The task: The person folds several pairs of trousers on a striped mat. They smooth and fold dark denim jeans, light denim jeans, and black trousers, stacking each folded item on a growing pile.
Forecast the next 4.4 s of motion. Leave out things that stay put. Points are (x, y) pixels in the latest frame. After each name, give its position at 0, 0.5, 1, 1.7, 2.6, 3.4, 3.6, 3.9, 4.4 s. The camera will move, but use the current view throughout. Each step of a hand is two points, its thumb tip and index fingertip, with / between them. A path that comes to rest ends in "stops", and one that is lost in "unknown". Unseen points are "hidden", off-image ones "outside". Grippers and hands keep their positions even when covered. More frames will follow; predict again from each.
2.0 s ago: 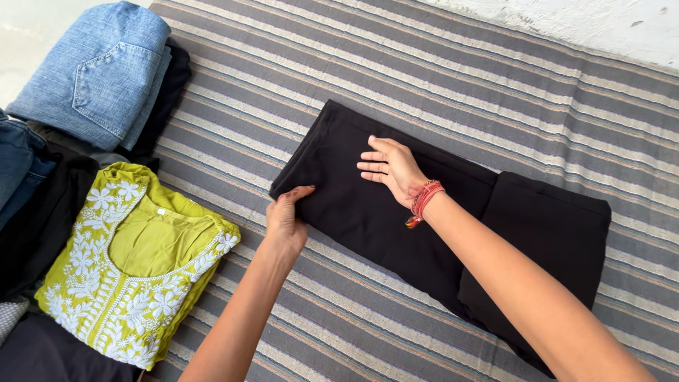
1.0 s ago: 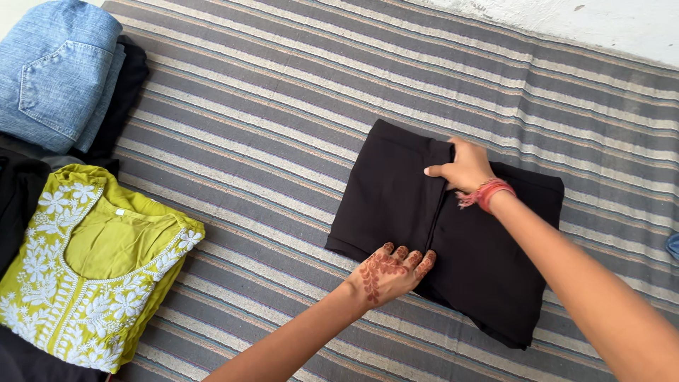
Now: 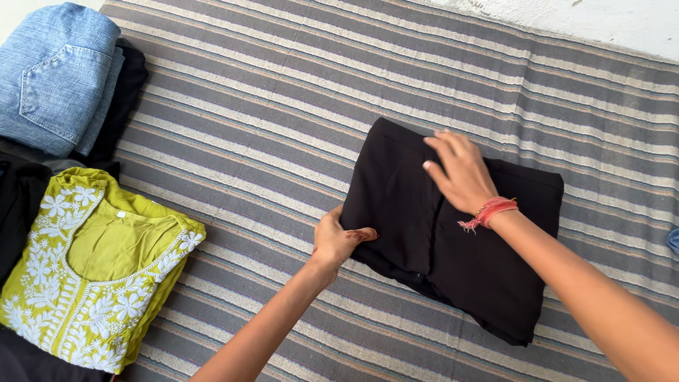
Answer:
black trousers: (451, 228) (492, 236) (510, 243) (498, 248) (501, 253) (499, 258) (491, 259) (466, 263) (387, 288)
left hand: (376, 234)/(358, 211) (471, 294)/(472, 249) (566, 340)/(578, 286) (514, 350)/(540, 329) (506, 370)/(521, 343) (485, 320)/(454, 323) (457, 310)/(437, 303) (408, 296)/(395, 277) (327, 326)/(334, 310)
right hand: (425, 164)/(426, 139) (488, 159)/(476, 157) (560, 195)/(547, 193) (560, 194)/(557, 217) (553, 192)/(565, 172) (535, 207)/(542, 217) (536, 219)/(523, 228) (526, 252)/(515, 254) (444, 282)/(433, 265)

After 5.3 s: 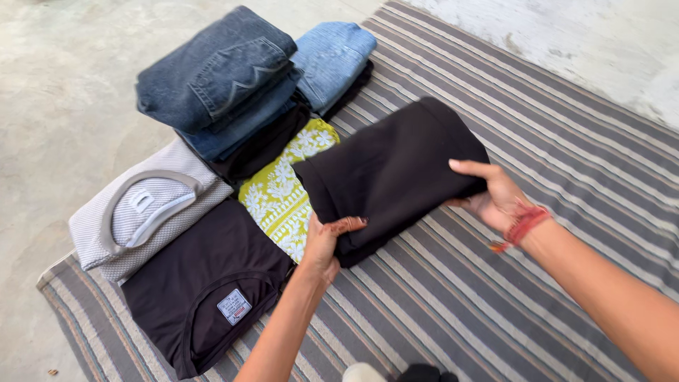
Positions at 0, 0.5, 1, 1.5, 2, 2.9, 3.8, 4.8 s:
black trousers: (393, 175) (396, 147) (388, 22) outside (340, 7) (345, 5) (345, 17) (344, 20)
left hand: (363, 226)/(348, 195) (370, 192)/(346, 161) (372, 87)/(336, 56) (331, 37)/(289, 26) (334, 37)/outside (347, 51)/(339, 35) (371, 53)/(323, 24) (360, 47)/(318, 38)
right hand: (454, 166)/(444, 158) (456, 129)/(452, 126) (443, 25)/(441, 21) outside (381, 13)/(382, 8) (391, 4)/(392, 23) (351, 33)/(349, 7) (356, 36)/(357, 17)

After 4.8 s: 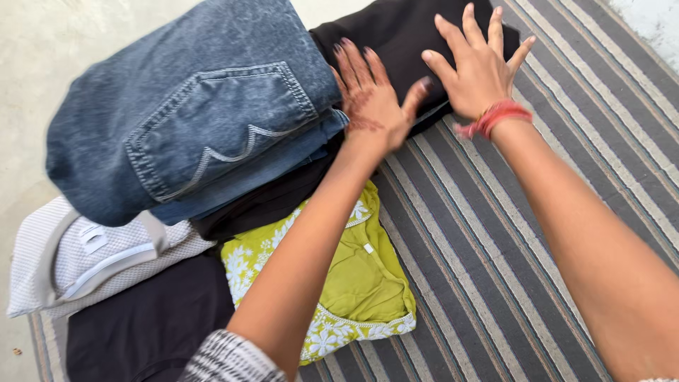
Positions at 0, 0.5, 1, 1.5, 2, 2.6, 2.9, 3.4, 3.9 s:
black trousers: (414, 53) (396, 72) (396, 72) (396, 72) hidden hidden hidden hidden hidden
left hand: (429, 80)/(365, 44) (443, 158)/(426, 91) (496, 219)/(482, 151) outside outside outside outside outside outside
right hand: (428, 58)/(440, 21) (460, 93)/(460, 59) (538, 145)/(550, 92) outside outside outside outside outside outside

